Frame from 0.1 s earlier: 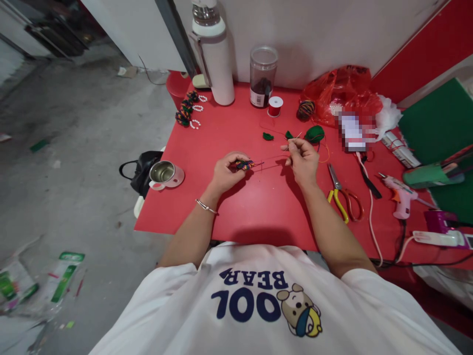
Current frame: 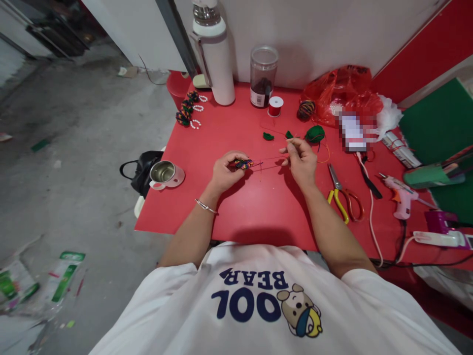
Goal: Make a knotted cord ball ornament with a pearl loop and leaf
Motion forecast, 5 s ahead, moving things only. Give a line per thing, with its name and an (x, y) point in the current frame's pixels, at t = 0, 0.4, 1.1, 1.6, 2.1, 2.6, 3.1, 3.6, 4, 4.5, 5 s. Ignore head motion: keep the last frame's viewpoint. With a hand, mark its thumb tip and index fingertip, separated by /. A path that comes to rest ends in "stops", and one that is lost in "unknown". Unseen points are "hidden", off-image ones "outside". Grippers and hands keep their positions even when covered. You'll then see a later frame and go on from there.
multicolored knotted cord ball: (242, 164) (244, 165) (246, 166) (246, 166) (247, 166) (247, 165) (247, 164) (246, 162) (248, 163) (247, 161) (251, 160)
thin red cord: (269, 159) (259, 163) stops
left hand: (244, 171)/(247, 162) (248, 172)/(251, 164) (249, 172)/(253, 164) (252, 170)/(253, 163) (252, 171)/(255, 164) (253, 169)/(254, 163) (250, 168)/(253, 160) (247, 166)/(251, 158) (248, 166)/(253, 158) (248, 168)/(247, 156) (253, 167)/(248, 154)
right hand: (287, 143)/(282, 142) (268, 163)/(260, 162) (267, 163)/(262, 162) (268, 162)/(263, 161) (268, 163)/(262, 161) (273, 160)/(265, 157) (271, 160)/(263, 158) (271, 160)/(265, 158) (268, 161)/(264, 160) (267, 165)/(260, 161) (266, 165)/(260, 162)

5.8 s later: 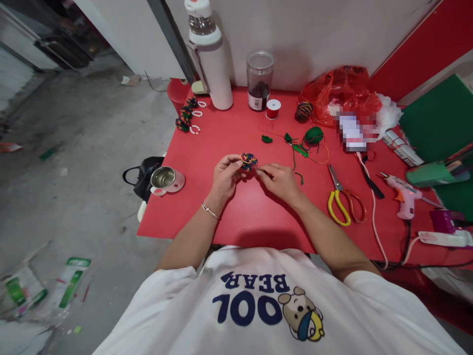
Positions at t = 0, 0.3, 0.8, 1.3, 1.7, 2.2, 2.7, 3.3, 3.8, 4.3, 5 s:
multicolored knotted cord ball: (248, 162) (250, 163) (250, 163) (245, 162) (247, 165) (255, 179) (254, 179) (263, 189) (266, 187) (267, 177) (265, 179)
thin red cord: (256, 170) (257, 171) (259, 169) (256, 170) (258, 169) (258, 172) (267, 168) (262, 174) (267, 172) (270, 164) (275, 166)
left hand: (243, 162)/(239, 160) (245, 163)/(240, 161) (247, 165)/(241, 162) (243, 163)/(237, 161) (245, 164)/(239, 162) (257, 176)/(252, 171) (254, 173)/(250, 171) (265, 183)/(260, 178) (265, 182)/(260, 174) (269, 186)/(264, 174) (268, 188)/(265, 175)
right hand: (258, 171)/(254, 172) (257, 171)/(253, 172) (259, 170)/(257, 167) (259, 170)/(259, 172) (260, 167)/(259, 170) (261, 174)/(253, 171) (273, 160)/(270, 156) (259, 164)/(263, 170) (267, 150)/(271, 159) (267, 151)/(270, 156) (274, 146)/(275, 154)

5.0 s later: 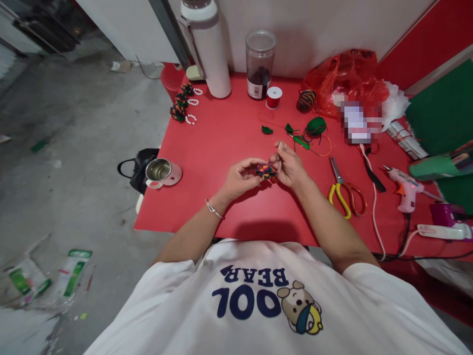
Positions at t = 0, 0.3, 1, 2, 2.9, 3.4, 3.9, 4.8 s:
multicolored knotted cord ball: (265, 172) (265, 175) (262, 174) (255, 163) (253, 159) (256, 168) (263, 173) (271, 182)
thin red cord: (276, 158) (274, 150) (276, 150) (263, 165) (264, 164) (275, 152) (272, 151) (269, 156)
left hand: (268, 181)/(265, 167) (265, 181)/(266, 171) (267, 180)/(266, 168) (261, 169)/(254, 162) (256, 165)/(254, 159) (259, 174)/(261, 163) (248, 168)/(260, 158) (260, 183)/(260, 180)
right hand: (274, 137)/(275, 145) (268, 143)/(272, 144) (272, 143)/(278, 141) (260, 156)/(261, 156) (265, 148)/(264, 147) (276, 138)/(279, 141) (271, 146)/(271, 147) (272, 150)/(269, 151)

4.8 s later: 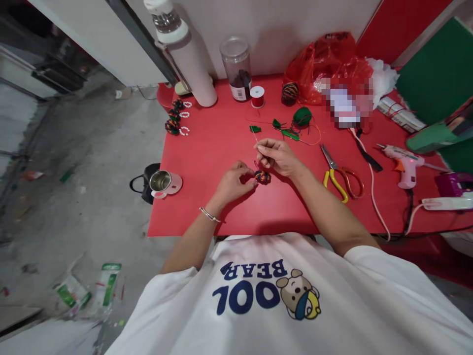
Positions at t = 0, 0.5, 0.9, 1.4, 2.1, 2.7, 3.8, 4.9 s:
multicolored knotted cord ball: (262, 177) (264, 169) (261, 176) (257, 183) (256, 180) (252, 181) (247, 181) (245, 182)
thin red cord: (256, 153) (253, 160) (255, 159) (256, 166) (253, 161) (249, 160) (243, 167) (243, 171)
left hand: (254, 180)/(253, 178) (253, 171)/(248, 173) (262, 177)/(258, 172) (250, 173)/(242, 181) (250, 170)/(252, 174) (247, 167)/(247, 170) (249, 173)/(247, 176) (245, 169)/(241, 176)
right hand: (256, 147)/(256, 148) (255, 155)/(253, 153) (252, 156)/(255, 154) (254, 156)/(258, 153) (248, 157)/(253, 155) (245, 161)/(250, 161) (243, 168)/(243, 172) (251, 185)/(239, 170)

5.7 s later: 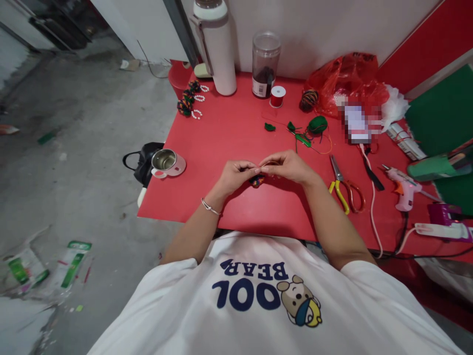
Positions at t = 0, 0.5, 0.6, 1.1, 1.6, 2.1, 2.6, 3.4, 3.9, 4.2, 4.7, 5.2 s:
multicolored knotted cord ball: (256, 180) (259, 177) (261, 176) (264, 172) (268, 167) (267, 161) (261, 168) (270, 170) (264, 173) (266, 171) (267, 175) (267, 178)
thin red cord: (259, 169) (262, 164) (263, 163) (266, 159) (272, 153) (272, 151) (263, 156) (265, 158) (261, 158) (261, 159) (262, 162) (263, 165)
left hand: (263, 169)/(261, 173) (263, 171)/(260, 173) (261, 171)/(259, 173) (260, 171)/(258, 171) (255, 167)/(251, 173) (249, 164)/(245, 170) (252, 157)/(251, 161) (261, 163)/(255, 174) (260, 162)/(260, 162) (265, 170)/(265, 167) (269, 178)/(271, 171) (271, 177)/(263, 173)
right hand: (260, 170)/(258, 167) (262, 157)/(263, 160) (263, 154)/(263, 158) (263, 150)/(266, 154) (270, 144)/(273, 150) (273, 144)/(275, 149) (263, 151)/(265, 154) (265, 150)/(267, 153) (261, 156)/(265, 159) (261, 158)/(263, 159) (262, 162)/(263, 163) (259, 165)/(265, 166)

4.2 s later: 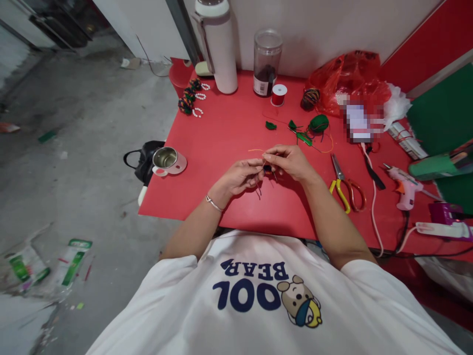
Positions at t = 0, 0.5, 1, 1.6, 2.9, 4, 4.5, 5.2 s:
multicolored knotted cord ball: (267, 170) (269, 173) (268, 176) (267, 177) (260, 161) (259, 161) (259, 164) (259, 164)
thin red cord: (262, 158) (263, 160) (265, 163) (264, 169) (270, 167) (265, 167) (268, 167) (270, 166)
left hand: (266, 168)/(267, 166) (271, 176)/(272, 170) (272, 175)/(264, 172) (272, 175)/(262, 171) (258, 172)/(267, 165) (261, 155)/(255, 163) (254, 153)/(250, 159) (251, 148)/(244, 153)
right hand: (262, 156)/(264, 158) (263, 160)/(264, 162) (260, 163)/(266, 164) (261, 172)/(266, 174) (266, 164)/(272, 167) (260, 165)/(264, 167) (262, 165)/(267, 167) (268, 164)/(271, 166)

